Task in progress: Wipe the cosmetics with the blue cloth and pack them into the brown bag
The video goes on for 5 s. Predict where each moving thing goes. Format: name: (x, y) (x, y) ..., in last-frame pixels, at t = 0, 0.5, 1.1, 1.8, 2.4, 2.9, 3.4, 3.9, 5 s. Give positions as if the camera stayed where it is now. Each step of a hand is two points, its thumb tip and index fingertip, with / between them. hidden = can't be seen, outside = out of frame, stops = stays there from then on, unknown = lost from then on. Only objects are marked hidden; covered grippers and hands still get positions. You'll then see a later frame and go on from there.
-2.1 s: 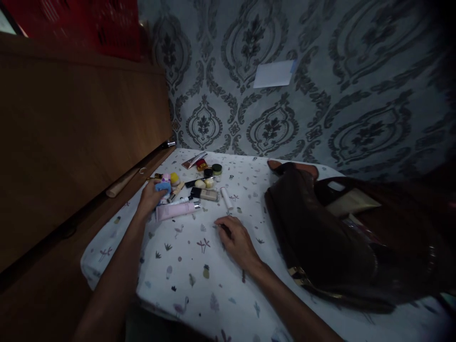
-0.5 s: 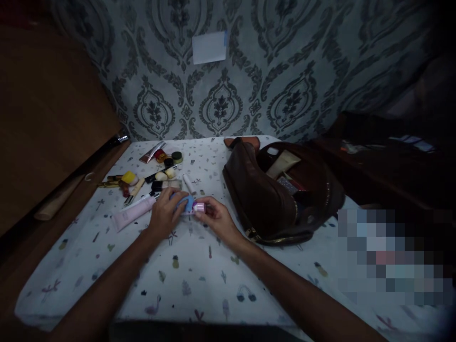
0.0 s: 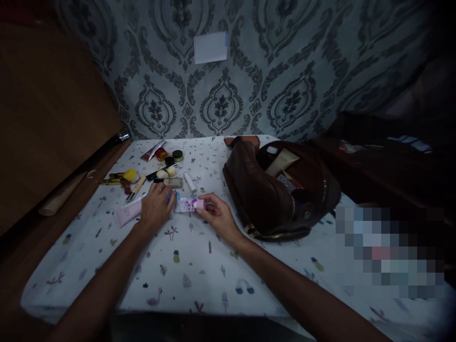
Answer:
blue cloth: (174, 197) (184, 202) (194, 208) (177, 199) (188, 203) (180, 201) (181, 197) (188, 203) (256, 174)
small white floral tube with pink cap: (189, 204) (193, 207) (202, 206) (196, 202) (202, 202) (198, 203) (195, 205) (202, 199) (328, 145)
left hand: (176, 192)/(174, 194) (183, 196)/(181, 200) (197, 211)/(195, 203) (182, 202)/(183, 198) (186, 207)/(187, 194) (185, 202)/(182, 203) (185, 200)/(188, 192) (189, 207)/(190, 197) (260, 176)/(264, 163)
right hand: (196, 210)/(198, 201) (195, 215)/(196, 204) (200, 203)/(201, 202) (203, 200)/(203, 195) (209, 193)/(214, 203) (206, 197)/(204, 196) (203, 200)/(205, 201) (211, 193)/(213, 199) (367, 119)/(342, 121)

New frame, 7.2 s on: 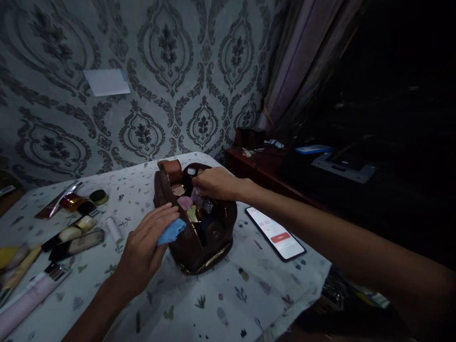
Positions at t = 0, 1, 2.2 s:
blue cloth: (172, 232) (164, 247) (92, 242)
small white floral tube with pink cap: (197, 193) hidden (187, 196)
left hand: (167, 232)/(180, 216) (154, 251)/(168, 225) (79, 253)/(92, 238)
right hand: (200, 190)/(198, 189) (174, 204)/(183, 209) (99, 292)/(109, 301)

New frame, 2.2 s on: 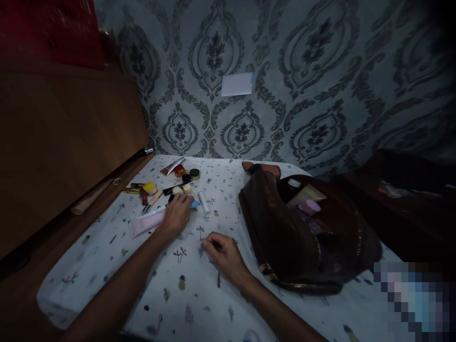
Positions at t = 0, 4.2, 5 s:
blue cloth: (194, 204) (192, 234) (203, 242)
shiny gold cosmetic bottle: (133, 191) (203, 220) (218, 225)
left hand: (186, 208)/(193, 202) (205, 209)/(199, 216) (213, 214)/(210, 232)
right hand: (203, 242)/(205, 253) (220, 227)/(213, 223) (219, 230)/(217, 222)

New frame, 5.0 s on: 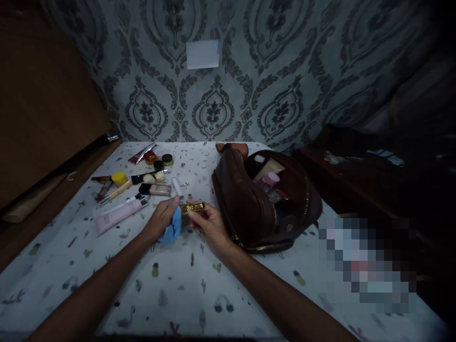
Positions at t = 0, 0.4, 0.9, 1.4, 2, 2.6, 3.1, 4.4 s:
blue cloth: (173, 226) (178, 220) (183, 210) (175, 218) (169, 221) (169, 220) (166, 221) hidden
shiny gold cosmetic bottle: (192, 207) (196, 206) (192, 204) (190, 206) (181, 217) (182, 217) (183, 224) (272, 170)
left hand: (181, 196)/(181, 215) (180, 197)/(182, 199) (189, 210)/(190, 208) (180, 200)/(185, 212) (180, 201)/(178, 209) (178, 197)/(173, 208) (176, 196)/(172, 209) unknown
right hand: (187, 212)/(188, 204) (190, 206)/(190, 209) (192, 207)/(184, 213) (182, 216)/(181, 211) (175, 227)/(188, 230) (180, 217)/(190, 234) (183, 211)/(180, 228) (281, 159)/(277, 154)

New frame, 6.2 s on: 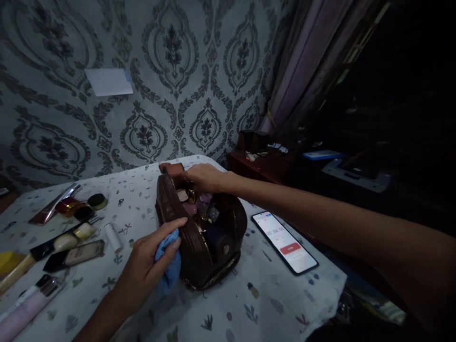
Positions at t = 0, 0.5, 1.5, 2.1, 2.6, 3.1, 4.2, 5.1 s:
left hand: (177, 239)/(183, 220) (178, 240)/(185, 219) (176, 241)/(183, 218) (176, 241)/(184, 219) (175, 249)/(182, 220) stops
right hand: (190, 185)/(185, 183) (190, 193)/(186, 197) (193, 191)/(190, 190) (199, 181)/(201, 184) unknown

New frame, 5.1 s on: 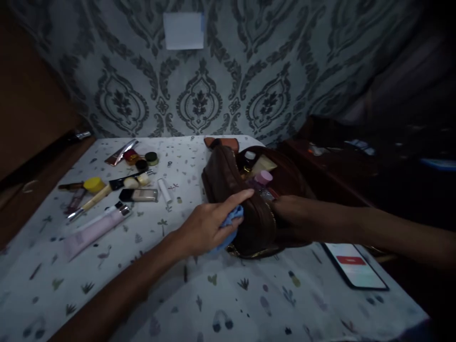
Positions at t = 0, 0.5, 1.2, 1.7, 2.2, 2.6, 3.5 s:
blue cloth: (230, 226) (226, 227) (154, 198) (168, 226) (157, 224) (178, 228) (164, 224)
foundation bottle with black cap: (139, 195) (139, 195) (132, 198) (173, 245) (175, 232) (185, 245) (177, 238)
left hand: (239, 217)/(250, 191) (238, 220)/(243, 186) (156, 203)/(157, 194) (172, 203)/(174, 202) (161, 195)/(161, 205) (179, 232)/(189, 222) (164, 224)/(170, 217)
right hand: (272, 230)/(273, 234) (263, 231)/(263, 236) (219, 255)/(205, 256) (163, 249)/(169, 219) (168, 266)/(170, 240) (176, 262)/(174, 242) (172, 250)/(170, 239)

